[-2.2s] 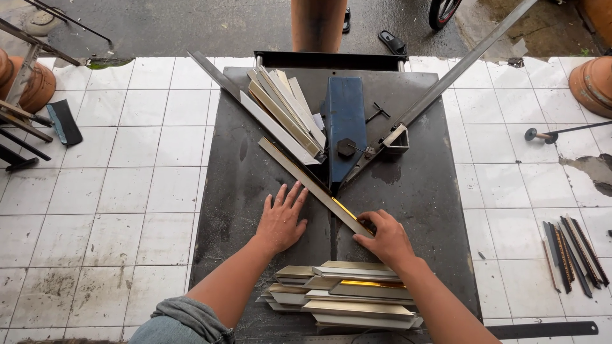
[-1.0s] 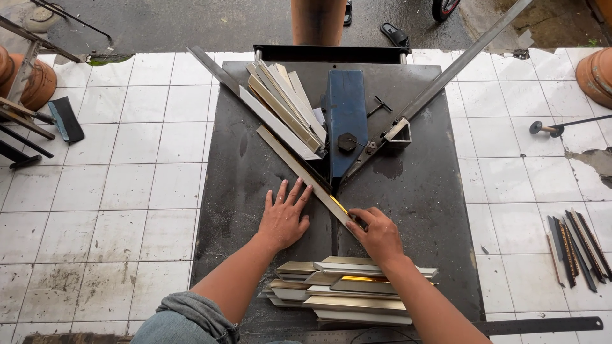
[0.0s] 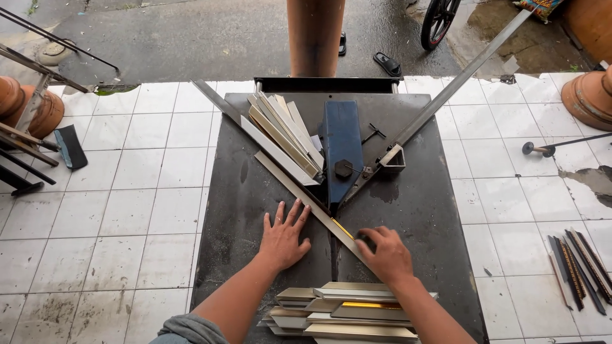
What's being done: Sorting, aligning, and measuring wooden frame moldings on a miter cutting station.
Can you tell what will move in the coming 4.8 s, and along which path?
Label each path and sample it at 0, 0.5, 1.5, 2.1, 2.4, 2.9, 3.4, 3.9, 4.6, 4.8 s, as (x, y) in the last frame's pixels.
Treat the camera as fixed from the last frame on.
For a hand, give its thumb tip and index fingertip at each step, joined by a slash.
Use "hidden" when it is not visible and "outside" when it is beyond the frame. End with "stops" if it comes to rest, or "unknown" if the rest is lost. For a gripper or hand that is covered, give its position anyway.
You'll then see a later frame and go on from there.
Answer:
long gold-edged molding strip: (306, 201) (307, 203) (306, 203) (297, 162) (296, 172) (289, 206) (300, 242) (347, 230) (349, 210) (348, 209)
short gold-edged molding offcut: hidden hidden hidden (355, 223) (355, 223) (362, 250) (414, 244) stops
left hand: (308, 239)/(309, 205) (306, 243)/(310, 205) (307, 243)/(311, 204) (305, 208)/(313, 177) (306, 222)/(314, 188) (306, 237)/(313, 208) (327, 247)/(328, 231) (312, 262)/(309, 245) (293, 241)/(295, 219) (293, 242)/(294, 220)
right hand: (357, 242)/(360, 232) (374, 238)/(375, 228) (376, 238)/(374, 227) (379, 212)/(371, 199) (365, 226)/(372, 211) (376, 261)/(374, 248) (355, 240)/(358, 233) (369, 228)/(390, 211) (352, 222)/(358, 201) (354, 219)/(358, 199)

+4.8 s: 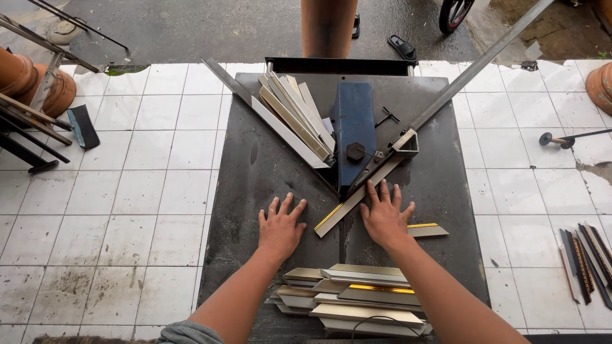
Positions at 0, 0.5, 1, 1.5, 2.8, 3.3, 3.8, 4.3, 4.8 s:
long gold-edged molding strip: (359, 194) (360, 192) (369, 151) (373, 176) (412, 179) (392, 215) (401, 242) stops
short gold-edged molding offcut: (423, 230) (423, 230) (423, 230) (423, 230) (530, 232) (485, 204) (362, 222) (350, 226) (349, 220)
small gold-edged molding offcut: hidden hidden (328, 189) (329, 217) hidden hidden hidden hidden hidden
left hand: (302, 224)/(303, 203) (303, 223)/(304, 202) (305, 190)/(306, 170) (320, 216)/(306, 196) (475, 210)/(472, 197) (399, 227)/(411, 211) (338, 243)/(343, 234) (336, 237)/(337, 218) (339, 229)/(335, 219)
right hand: (363, 204)/(369, 184) (369, 216)/(365, 190) (369, 182)/(364, 159) (371, 210)/(365, 185) (518, 231)/(512, 229) (480, 213)/(481, 200) (374, 233)/(365, 212) (366, 231)/(360, 216) (364, 228)/(362, 213)

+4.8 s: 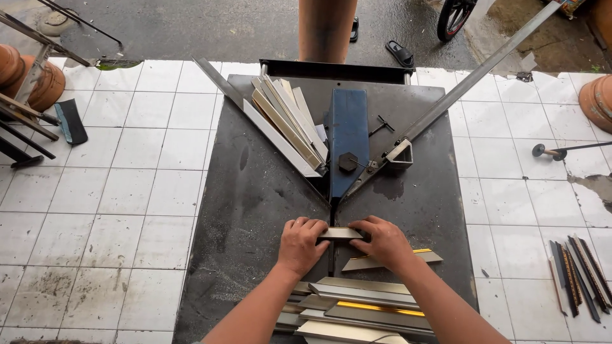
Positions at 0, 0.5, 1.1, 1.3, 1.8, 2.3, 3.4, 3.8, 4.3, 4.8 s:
short gold-edged molding offcut: (338, 233) (334, 216) (335, 193) (336, 191) (339, 218) (344, 233) (505, 235) (442, 197) hidden hidden
left hand: (327, 242)/(324, 231) (319, 219)/(314, 218) (320, 194)/(314, 196) (320, 191)/(315, 192) (319, 222)/(315, 219) (321, 236)/(319, 226) (488, 220)/(482, 190) (468, 216)/(465, 179) (468, 215)/(466, 179) (442, 189)/(426, 184)
right hand: (354, 241)/(352, 225) (345, 222)/(346, 214) (348, 200)/(353, 197) (349, 196)/(354, 192) (348, 225)/(353, 220) (358, 244)/(348, 221) (532, 216)/(521, 214) (449, 183)/(441, 184) (440, 184)/(438, 189) (483, 176)/(462, 158)

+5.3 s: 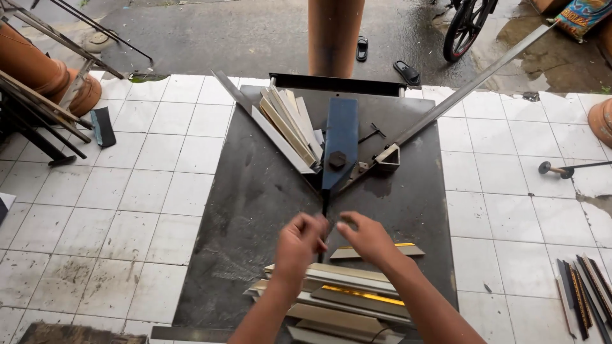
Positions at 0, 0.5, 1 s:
stack of mitered frame moldings: (330, 303) (333, 298) (325, 253)
left hand: (322, 220)/(318, 235) outside/(345, 287) (326, 294)/(333, 241)
right hand: (339, 225)/(341, 216) outside/(342, 274) (347, 270)/(347, 232)

